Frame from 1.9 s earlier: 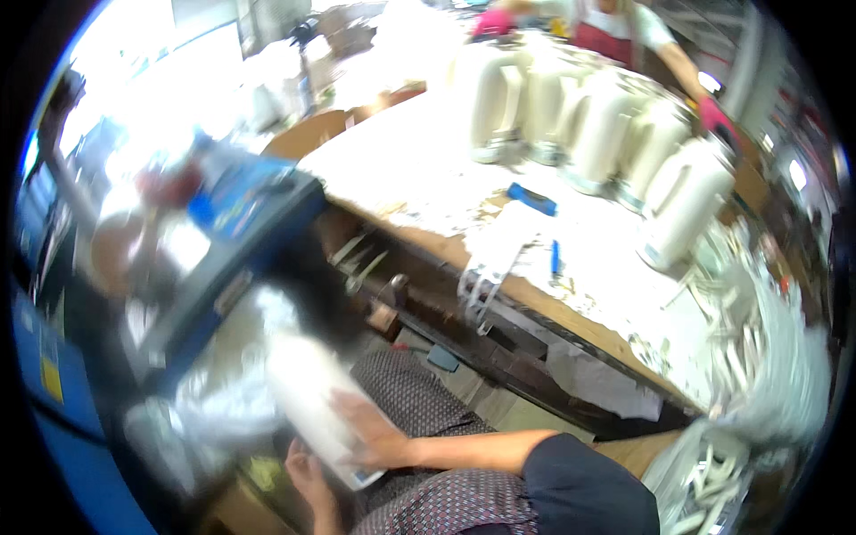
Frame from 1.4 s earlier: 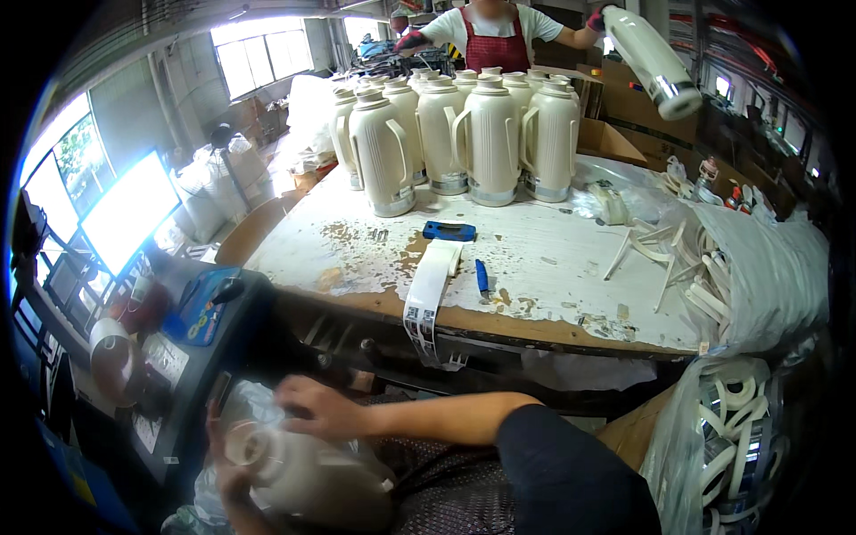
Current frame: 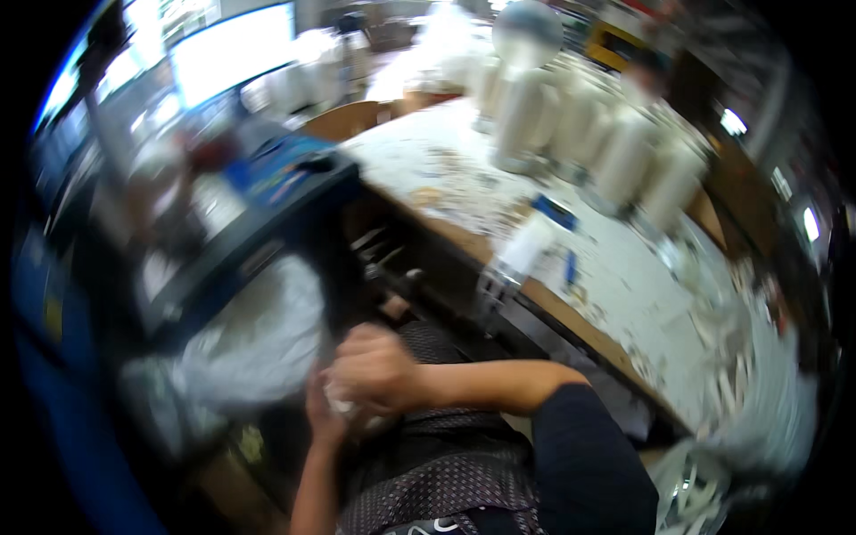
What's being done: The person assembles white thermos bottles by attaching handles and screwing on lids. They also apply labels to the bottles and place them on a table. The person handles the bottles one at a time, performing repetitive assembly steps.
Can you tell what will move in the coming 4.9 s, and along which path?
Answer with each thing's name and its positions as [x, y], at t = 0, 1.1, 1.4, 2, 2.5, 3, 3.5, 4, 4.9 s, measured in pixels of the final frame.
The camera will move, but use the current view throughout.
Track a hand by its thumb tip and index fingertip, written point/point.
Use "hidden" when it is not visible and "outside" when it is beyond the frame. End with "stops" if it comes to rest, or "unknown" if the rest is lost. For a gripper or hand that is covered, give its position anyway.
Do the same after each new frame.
white thermos body: [368, 408] [364, 415] [355, 409] [373, 402] [335, 395] [303, 150] [174, 167] [165, 187] [165, 187]
white thermos body: [158, 194] [158, 194] [158, 194] [158, 194] [158, 194] [158, 194] [103, 236] [119, 328] [314, 392]
translucent white gasket ring: hidden [283, 300] [432, 375] hidden hidden hidden hidden hidden hidden
left hand: [364, 399]/[317, 362] [373, 427]/[352, 429] [377, 440]/[301, 374] [419, 421]/[344, 357] [335, 399]/[307, 383] [157, 222]/[114, 214] [124, 302]/[112, 300] [170, 386]/[142, 381] [213, 343]/[220, 319]
right hand: [338, 405]/[346, 387] [281, 320]/[296, 312] [433, 388]/[435, 375] [416, 404]/[397, 408] [396, 427]/[351, 378] [311, 196]/[301, 189] [204, 171]/[199, 162] [200, 194]/[215, 134] [554, 372]/[557, 353]

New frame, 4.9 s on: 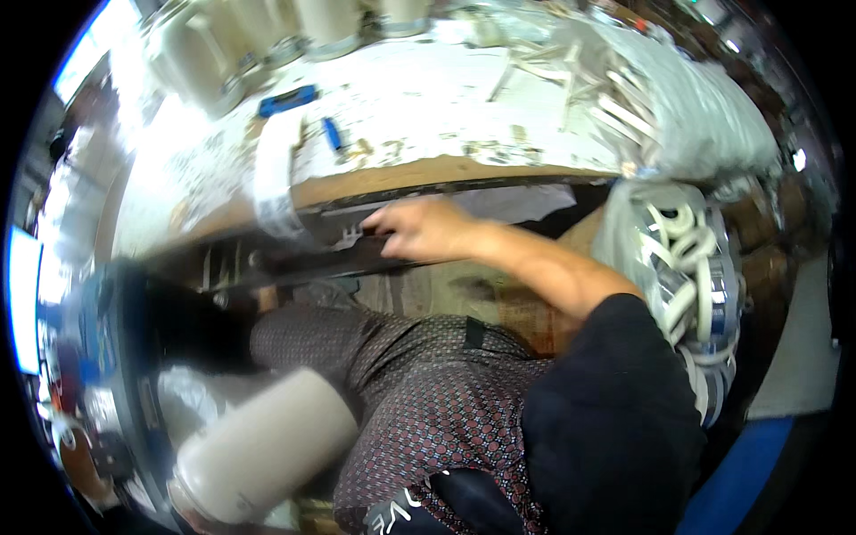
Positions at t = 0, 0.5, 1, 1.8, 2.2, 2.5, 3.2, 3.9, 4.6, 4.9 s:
white thermos body: [265, 447] [279, 447] [287, 453] [247, 441] [221, 428] [235, 455] [222, 453] [279, 446] [268, 455] [265, 485]
white base cap with chrome band: hidden hidden hidden [167, 364] [191, 335] [242, 337] [179, 396] [324, 368] hidden hidden
white U-shaped carry handle: hidden hidden hidden hidden hidden hidden hidden hidden [397, 73] [177, 413]
left hand: [186, 498]/[176, 476] [196, 475]/[188, 462] [217, 491]/[221, 474] [199, 500]/[202, 485] [197, 498]/[199, 484] outside/[218, 521] outside/[245, 516] outside [273, 468]/[269, 490] [300, 492]/[290, 506]
right hand: [398, 246]/[386, 225] [630, 227]/[630, 231] [630, 257]/[643, 229] [219, 404]/[158, 335] [237, 388]/[189, 312] [223, 335]/[226, 322] [229, 415]/[190, 376] [284, 364]/[290, 365] [384, 102]/[379, 111] [227, 399]/[231, 400]

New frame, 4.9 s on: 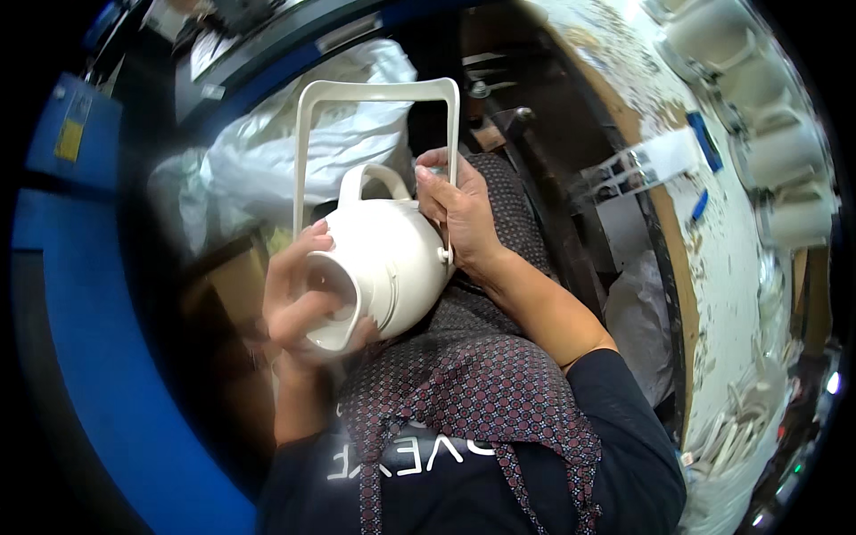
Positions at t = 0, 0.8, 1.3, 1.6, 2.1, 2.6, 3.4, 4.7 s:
white thermos body: [374, 267] [412, 250] [411, 266] [352, 305] [779, 184] [794, 196] stops
white base cap with chrome band: hidden hidden hidden hidden [692, 176] [749, 199] [753, 214] [753, 214]
white U-shaped carry handle: [379, 91] [356, 131] [431, 124] [204, 213] [768, 141] hidden hidden hidden
left hand: [386, 314]/[345, 301] [350, 208]/[352, 174] [381, 281]/[369, 218] [246, 209]/[274, 180] [442, 220]/[452, 223] [456, 235]/[460, 233] [449, 237]/[453, 237] [408, 325]/[372, 321]
right hand: [441, 161]/[438, 165] [395, 225]/[388, 187] [437, 301]/[409, 260] [389, 246]/[393, 181] [802, 260]/[794, 253] [770, 176]/[796, 198] [625, 155]/[632, 143] [411, 175]/[430, 111]

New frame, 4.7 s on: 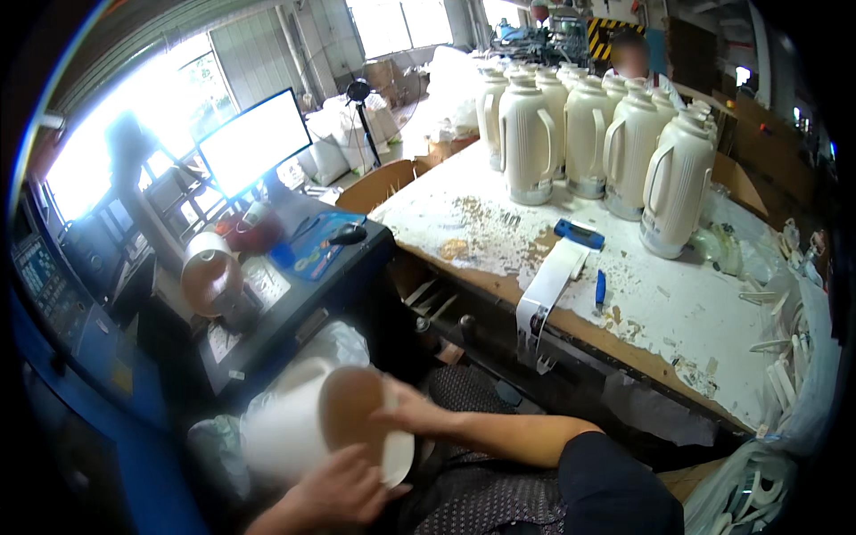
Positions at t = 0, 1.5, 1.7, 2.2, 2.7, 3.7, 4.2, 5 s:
white thermos body: [325, 425] [376, 422] [383, 417] [380, 416] [385, 416] [378, 417] stops
small oval label sticker: hidden [405, 358] [445, 415] hidden hidden [446, 453] [424, 470] [412, 480]
left hand: [389, 491]/[361, 490] [409, 492]/[403, 471] [413, 492]/[406, 468] [391, 480]/[393, 477] [407, 477]/[383, 455] [414, 491]/[403, 474] [408, 475]/[405, 485] [401, 483]/[368, 468]
right hand: [367, 410]/[368, 368] [423, 352]/[408, 346] [461, 422]/[440, 404] [453, 443]/[449, 403] [438, 487]/[414, 465] [457, 450]/[457, 451] [435, 459]/[437, 457] [402, 466]/[403, 418]

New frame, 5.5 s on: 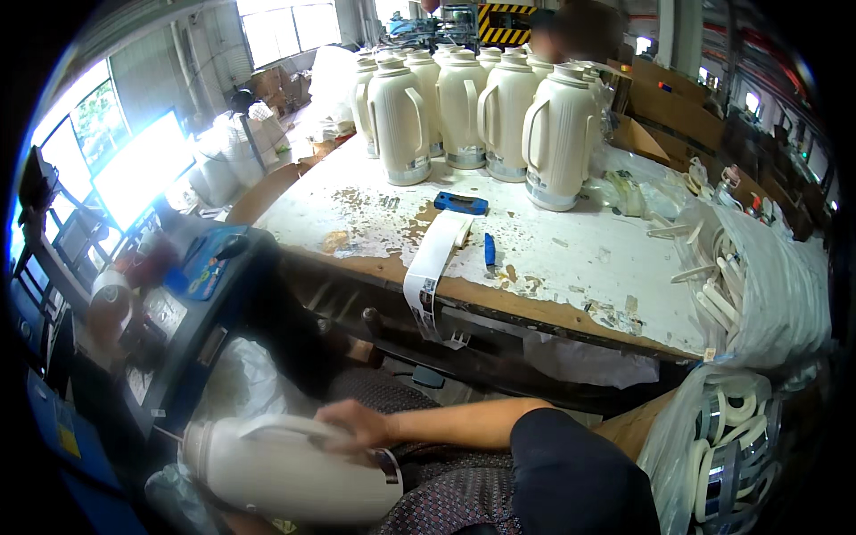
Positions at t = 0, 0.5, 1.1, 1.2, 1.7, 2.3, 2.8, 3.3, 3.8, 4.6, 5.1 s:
white thermos body: [110, 316] [110, 316] [110, 316] [110, 316] [110, 316] [110, 316] [110, 316] [110, 316] [110, 316] [110, 316] [98, 394]
white thermos body: [292, 468] [324, 492] [275, 446] [309, 448] [294, 442] [347, 450] [337, 458] [332, 429] [355, 442] [214, 269] [118, 302]
left hand: [222, 471]/[183, 426] [271, 459]/[263, 423] [264, 440]/[196, 397] [310, 457]/[242, 415] [330, 446]/[256, 418] [344, 454]/[328, 456] [340, 466]/[320, 465] [346, 444]/[250, 399] [365, 447]/[303, 403] [129, 355]/[109, 356] [125, 440]/[124, 435]
right hand: [323, 446]/[317, 434] [279, 496]/[273, 473] [258, 457]/[255, 442] [293, 457]/[286, 446] [265, 394]/[264, 392] [247, 413]/[249, 409] [352, 407]/[353, 399] [335, 440]/[309, 433] [357, 440]/[348, 440] [255, 288]/[248, 277] [143, 284]/[132, 272]

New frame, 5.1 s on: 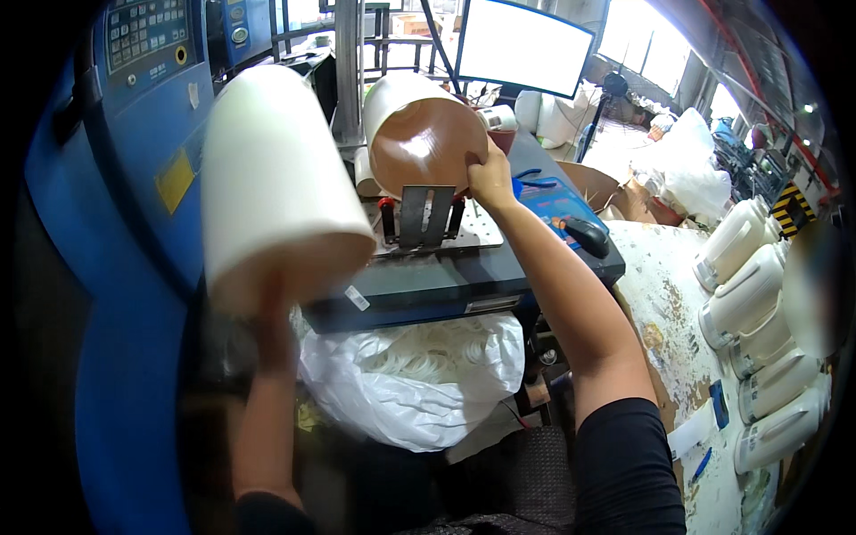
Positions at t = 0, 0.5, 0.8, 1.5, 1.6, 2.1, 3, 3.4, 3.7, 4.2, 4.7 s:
white thermos body: [284, 194] [215, 352] [379, 410] [475, 503] [473, 487] [442, 471] [445, 474] [462, 486] [473, 491] [443, 473] [497, 517]
white thermos body: [423, 138] [406, 144] stops
left hand: [265, 277]/[266, 261] [276, 452]/[289, 434] [310, 446]/[326, 428] [392, 428]/[404, 434] [409, 399]/[410, 408] [372, 393]/[369, 383] [376, 406]/[365, 391] [388, 409]/[386, 417] [403, 415]/[405, 416] [372, 401]/[367, 390] [460, 467]/[461, 442]
right hand: [467, 154]/[464, 127] [440, 298]/[454, 213] [491, 464]/[500, 423] [526, 494]/[558, 467] [524, 490]/[557, 462] [526, 490]/[555, 463] [556, 479]/[576, 439] unknown

